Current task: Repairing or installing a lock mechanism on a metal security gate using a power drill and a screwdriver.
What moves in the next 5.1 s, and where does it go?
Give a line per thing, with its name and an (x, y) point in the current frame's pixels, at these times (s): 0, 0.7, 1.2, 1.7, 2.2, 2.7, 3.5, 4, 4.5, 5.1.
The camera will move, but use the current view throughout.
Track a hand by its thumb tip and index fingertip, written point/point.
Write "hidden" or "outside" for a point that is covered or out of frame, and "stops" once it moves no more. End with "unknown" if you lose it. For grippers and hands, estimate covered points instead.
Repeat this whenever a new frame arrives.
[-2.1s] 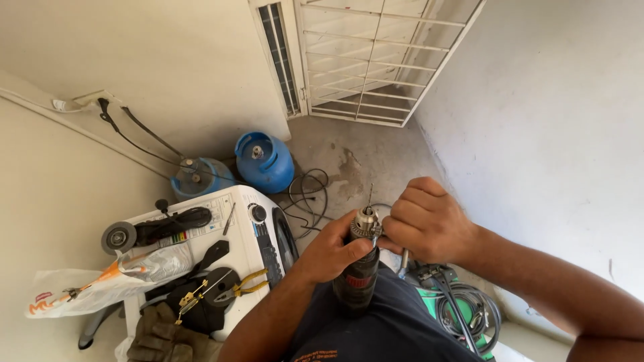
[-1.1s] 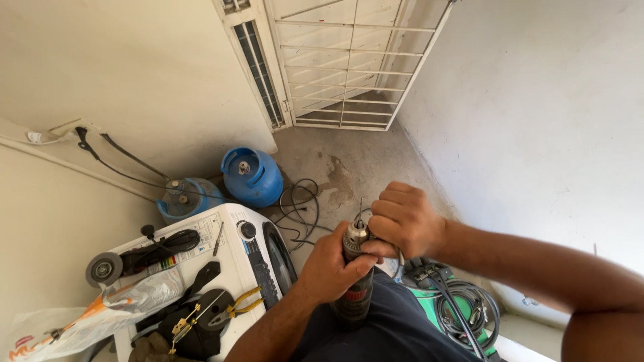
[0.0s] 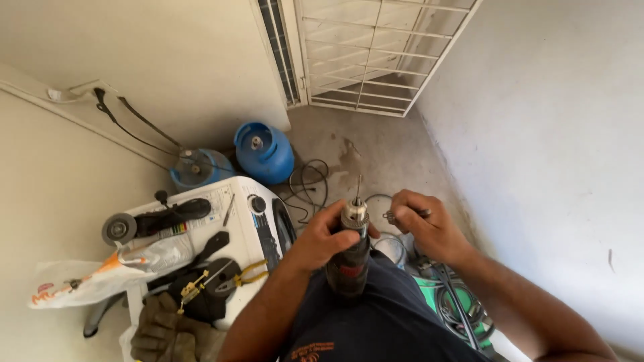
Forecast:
black and red power drill: (349, 257) (354, 273) (347, 265) (296, 286) (252, 311) (268, 284) (356, 259) (402, 288) (424, 316) (432, 280)
metal chuck key: (404, 215) (404, 253) (389, 231) (289, 200) (237, 234) stops
left hand: (360, 234)/(370, 218) (385, 264)/(388, 245) (374, 256)/(370, 245) (289, 285)/(287, 269) (225, 308)/(235, 294) (246, 259)/(251, 251) (300, 222)/(313, 226) (374, 239)/(388, 240) (389, 261)/(405, 266) (259, 309)/(263, 305)
right hand: (396, 205)/(396, 224) (366, 247)/(390, 226) (353, 224)/(370, 229) (285, 202)/(289, 196) (238, 236)/(243, 241) (249, 241)/(256, 244) (393, 316)/(397, 256) unknown

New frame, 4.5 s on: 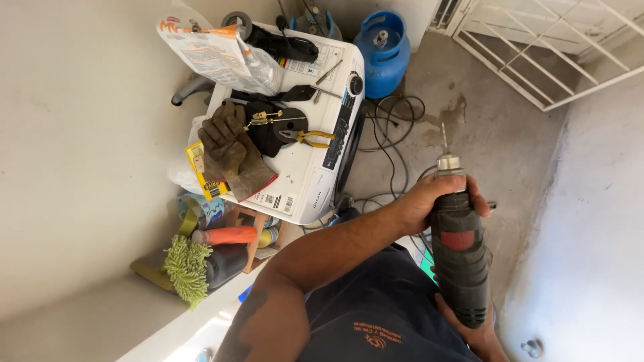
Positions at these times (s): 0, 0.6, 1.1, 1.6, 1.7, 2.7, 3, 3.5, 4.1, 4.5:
black and red power drill: (458, 246) (483, 238) (500, 244) (637, 215) outside outside outside outside (643, 152) (558, 169)
white barred metal gate: (543, 40) (543, 40) (543, 40) (543, 40) (543, 40) outside outside outside outside outside
left hand: (462, 180)/(475, 194) (302, 165)/(306, 166) (387, 159)/(390, 161) (599, 125)/(587, 127) outside outside outside outside outside outside

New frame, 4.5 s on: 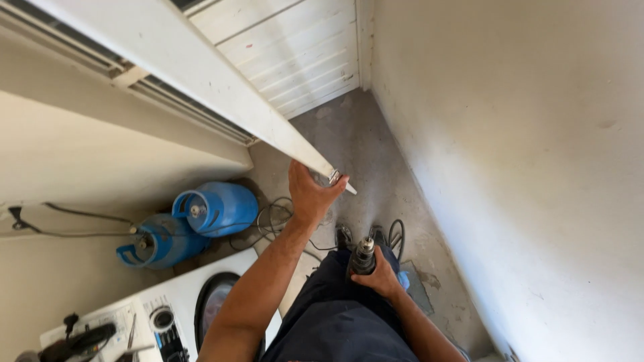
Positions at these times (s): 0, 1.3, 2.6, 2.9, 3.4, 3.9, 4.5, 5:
black and red power drill: (362, 259) (356, 277) (362, 281) stops
white barred metal gate: (236, 96) (227, 123) (245, 107) (241, 106) (236, 107) (247, 109) stops
dark metal gate lock: (330, 177) (327, 178) (322, 164) stops
left hand: (348, 181)/(306, 156) (343, 193)/(303, 161) (346, 180)/(305, 153) (349, 181)/(307, 155) (345, 177)/(304, 151) (329, 193)/(286, 162) (342, 179)/(309, 151) (344, 179)/(304, 152)
right hand: (348, 279)/(363, 246) (354, 294)/(349, 264) (335, 177)/(341, 167) (335, 178)/(341, 168) (335, 177)/(341, 168) (332, 180)/(341, 170) (337, 183)/(346, 168) (333, 181)/(340, 174)

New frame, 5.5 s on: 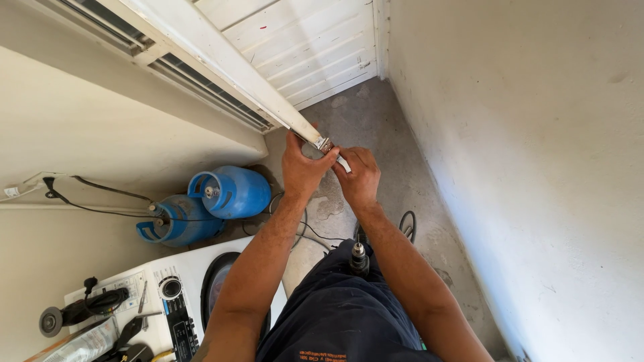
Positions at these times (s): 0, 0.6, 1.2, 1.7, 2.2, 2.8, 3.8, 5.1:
black and red power drill: (359, 259) (359, 259) (358, 271) (272, 316) outside outside outside outside
white barred metal gate: (257, 85) (260, 81) (240, 150) stops
left hand: (339, 153)/(305, 125) (340, 156)/(296, 123) (306, 218)/(294, 192) (204, 320)/(226, 283) outside outside outside (111, 335)/(123, 324)
right hand: (330, 157)/(338, 151) (336, 164)/(349, 150) (350, 281)/(353, 260) (294, 282)/(295, 263) outside/(172, 350) outside outside outside

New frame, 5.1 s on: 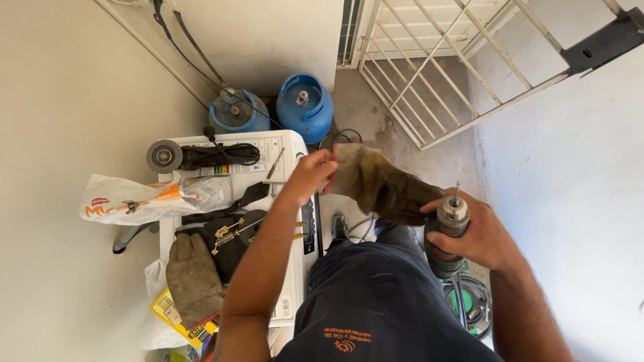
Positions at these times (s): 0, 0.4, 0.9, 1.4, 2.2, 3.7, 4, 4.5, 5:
black and red power drill: (447, 239) (447, 227) (455, 222) (470, 232) (484, 246) (528, 201) outside outside outside
brown leather work glove with red trim: (380, 186) (381, 176) (389, 194) (388, 207) (393, 205) (455, 219) outside (623, 71) (599, 39)
left hand: (338, 169)/(337, 166) (327, 167)/(322, 170) (351, 192)/(365, 190) (325, 219)/(353, 209) (429, 239)/(464, 154) (483, 175)/(495, 183) outside/(640, 157) (607, 94)/(577, 63) (585, 42)/(572, 26)
right hand: (429, 242)/(428, 212) (426, 225)/(431, 199) (436, 218)/(440, 194) (462, 238)/(457, 211) (459, 250)/(452, 219) (563, 235)/(570, 168) (618, 229)/(603, 165) outside outside

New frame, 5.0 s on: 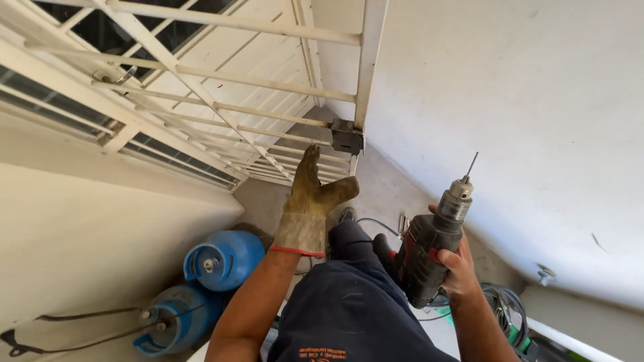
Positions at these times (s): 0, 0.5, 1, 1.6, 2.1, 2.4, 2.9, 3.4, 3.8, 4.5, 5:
black and red power drill: (431, 251) (421, 209) (416, 179) (374, 241) (393, 244) stops
white barred metal gate: (221, 106) (224, 100) (252, 82) (264, 88) (277, 95) (276, 100) (271, 108) (276, 105) (271, 102) (285, 97) (273, 98)
dark metal gate lock: (347, 138) (347, 138) (350, 130) (348, 142) (348, 144) (345, 144) (337, 146) stops
brown leather work glove with red trim: (310, 204) (317, 180) (365, 156) (354, 160) (355, 168) (332, 175) (343, 174) (349, 169) (347, 168) (366, 158) (355, 164)
left hand: (326, 166)/(312, 150) (338, 144)/(314, 125) (380, 118)/(349, 112) (366, 128)/(348, 123) (380, 130)/(352, 125) (376, 137)/(336, 121) (371, 134)/(339, 122) (371, 127)/(345, 123) (370, 124)/(347, 119) (380, 119)/(356, 122) (369, 123)/(344, 123)
right hand: (438, 255)/(428, 201) (410, 222)/(418, 184) (401, 195)/(407, 164) (374, 267)/(369, 243) (383, 205)/(382, 197) (364, 149)/(364, 133) (362, 142)/(361, 140) (366, 151)/(372, 131) (356, 147)/(362, 142) (359, 144)/(367, 148) (359, 145)/(367, 147)

